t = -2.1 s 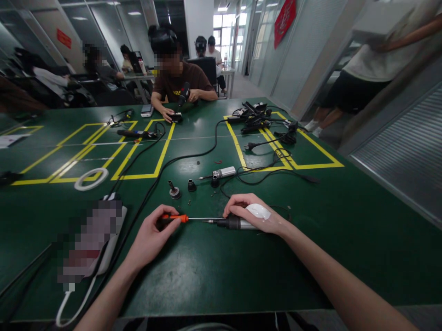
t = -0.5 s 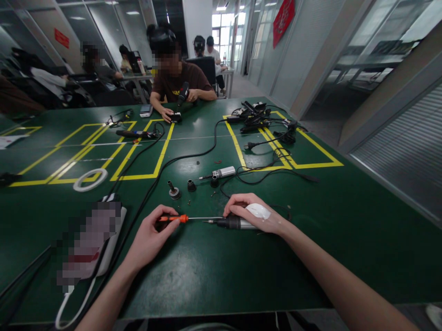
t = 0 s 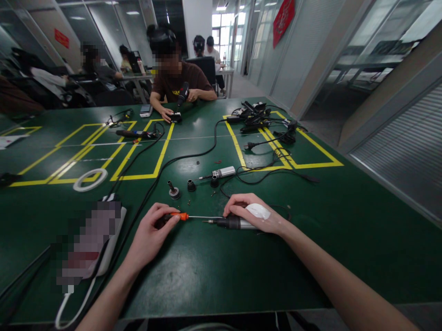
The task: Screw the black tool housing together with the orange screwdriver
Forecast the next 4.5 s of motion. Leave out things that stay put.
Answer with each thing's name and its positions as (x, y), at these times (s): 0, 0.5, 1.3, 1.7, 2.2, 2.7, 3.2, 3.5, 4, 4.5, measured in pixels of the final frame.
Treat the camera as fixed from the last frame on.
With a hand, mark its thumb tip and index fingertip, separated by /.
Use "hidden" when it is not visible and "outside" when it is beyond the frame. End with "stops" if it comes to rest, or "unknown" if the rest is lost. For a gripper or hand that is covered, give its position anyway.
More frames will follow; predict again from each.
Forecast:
left hand: (179, 215)/(179, 216) (180, 219)/(175, 218) (179, 215)/(179, 221) (180, 221)/(175, 224) (180, 216)/(179, 223) (181, 221)/(176, 224) (183, 220)/(181, 222) (183, 223)/(180, 223) (183, 221)/(183, 221) (183, 220)/(181, 225)

